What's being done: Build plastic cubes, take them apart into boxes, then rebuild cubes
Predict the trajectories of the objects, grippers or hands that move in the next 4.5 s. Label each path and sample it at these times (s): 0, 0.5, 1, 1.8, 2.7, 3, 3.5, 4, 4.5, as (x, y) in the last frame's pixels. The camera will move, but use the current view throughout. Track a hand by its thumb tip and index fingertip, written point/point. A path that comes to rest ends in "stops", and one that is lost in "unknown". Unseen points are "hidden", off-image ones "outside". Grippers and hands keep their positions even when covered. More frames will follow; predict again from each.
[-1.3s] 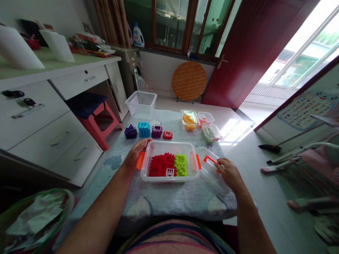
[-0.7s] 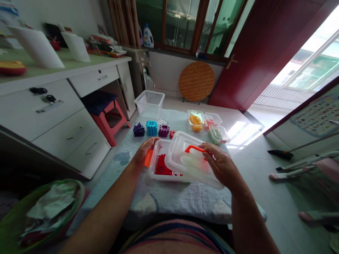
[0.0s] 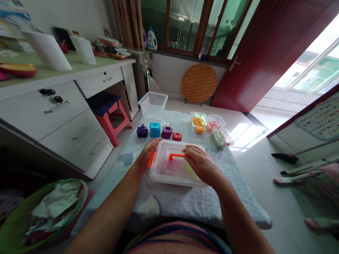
clear box with orange latches: (178, 171) (178, 171) (178, 171) (181, 170) (180, 169) (180, 168) (181, 163) (180, 163) (194, 136)
clear lid with orange handle: (179, 162) (181, 161) (180, 161) (182, 161) (182, 161) (181, 160) (182, 156) (180, 156) (195, 125)
left hand: (159, 142)/(163, 142) (162, 146)/(164, 142) (163, 146)/(164, 142) (164, 161)/(160, 146) (161, 158)/(159, 146) (164, 164)/(158, 148) (165, 143)/(161, 136) (152, 134)/(155, 138) (156, 139)/(158, 142)
right hand: (185, 156)/(181, 159) (191, 156)/(188, 152) (205, 160)/(201, 156) (207, 163)/(207, 154) (203, 159)/(202, 155) (202, 151)/(202, 152) (201, 153)/(204, 155) (188, 153)/(185, 154) (199, 119)/(198, 119)

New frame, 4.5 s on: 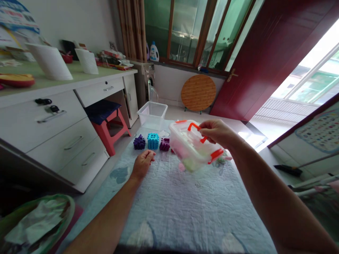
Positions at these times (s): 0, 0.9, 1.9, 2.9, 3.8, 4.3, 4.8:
clear box with orange latches: (194, 151) (182, 123) (181, 129) stops
clear lid with orange handle: (195, 140) (182, 113) (181, 121) stops
large clear plastic bin: (153, 115) (153, 115) (153, 115) (152, 113) (210, 153) (192, 180) (184, 178)
left hand: (154, 152)/(155, 156) (157, 155)/(158, 157) (156, 154)/(157, 156) (153, 150)/(153, 150) (154, 154)/(155, 151) (158, 159)/(163, 155) (159, 160)/(163, 156)
right hand: (199, 134)/(198, 133) (184, 112)/(185, 111) (184, 116)/(182, 113) (158, 122)/(157, 123) (218, 195)/(216, 191) (211, 199)/(208, 187) (221, 183)/(220, 181)

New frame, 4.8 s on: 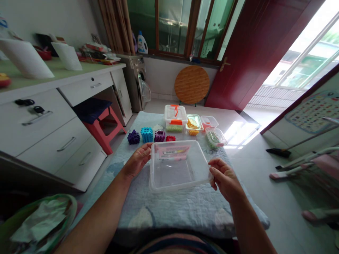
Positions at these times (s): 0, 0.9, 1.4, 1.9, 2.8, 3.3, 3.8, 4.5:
large clear plastic bin: (177, 165) (180, 163) (185, 164) (188, 164) (200, 163) stops
stack of red tiles: (171, 139) (171, 139) (171, 139) (171, 139) (171, 139) (174, 141) (173, 138) (194, 154)
left hand: (152, 150)/(157, 147) (142, 147)/(143, 146) (145, 148)/(145, 148) (163, 151)/(165, 147) (172, 144)/(174, 140) (170, 144)/(172, 143) (171, 142)/(173, 140) (188, 163)/(195, 154)
right hand: (211, 166)/(211, 164) (188, 140)/(189, 140) (195, 148)/(193, 147) (206, 150)/(199, 147) (214, 152)/(211, 156) (211, 156)/(211, 157) unknown

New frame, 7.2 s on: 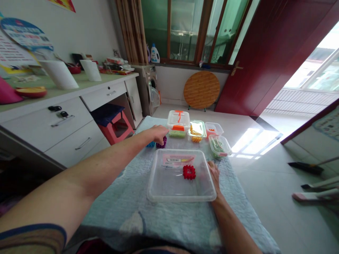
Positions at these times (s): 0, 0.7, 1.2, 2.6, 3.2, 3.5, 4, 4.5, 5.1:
stack of purple tiles: (163, 139) (162, 139) (171, 130) (182, 186) (192, 186) stops
stack of purple tiles: (161, 145) (161, 145) (161, 145) (161, 145) (161, 145) (161, 145) (161, 145) (163, 144) (169, 135)
left hand: (161, 145)/(167, 137) (159, 145)/(163, 140) (168, 138)/(172, 129) (180, 190)/(183, 186) (190, 190)/(193, 185) (173, 139)/(183, 134) (158, 150)/(169, 140) (159, 151)/(166, 145) (164, 140)/(171, 135)

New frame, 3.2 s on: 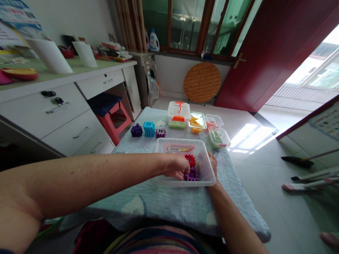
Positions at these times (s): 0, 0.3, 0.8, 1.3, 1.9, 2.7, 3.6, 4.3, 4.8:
stack of purple tiles: (160, 133) (160, 133) (160, 133) (163, 133) (170, 123) (179, 163) (176, 164) (178, 159) (179, 159)
left hand: (189, 177)/(192, 172) (175, 128)/(184, 123) (158, 140)/(169, 130) (159, 141)/(165, 136) (164, 129)/(172, 125) (174, 174)/(184, 166) (159, 177)/(162, 186) (167, 180)/(174, 184) (169, 174)/(171, 180)

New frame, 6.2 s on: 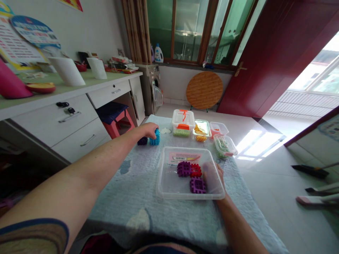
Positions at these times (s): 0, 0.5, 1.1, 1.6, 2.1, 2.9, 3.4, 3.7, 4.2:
stack of light blue tiles: (156, 133) (168, 133) (179, 186) (180, 188) (176, 187) (184, 187) (186, 186) (188, 186) (191, 189)
left hand: (153, 139)/(156, 134) (165, 140)/(171, 131) (175, 189)/(177, 185) (173, 190)/(179, 192) (186, 183)/(187, 174) (184, 186)/(184, 186) (187, 194)/(185, 194) (186, 191)/(188, 192) (186, 190)/(192, 192)

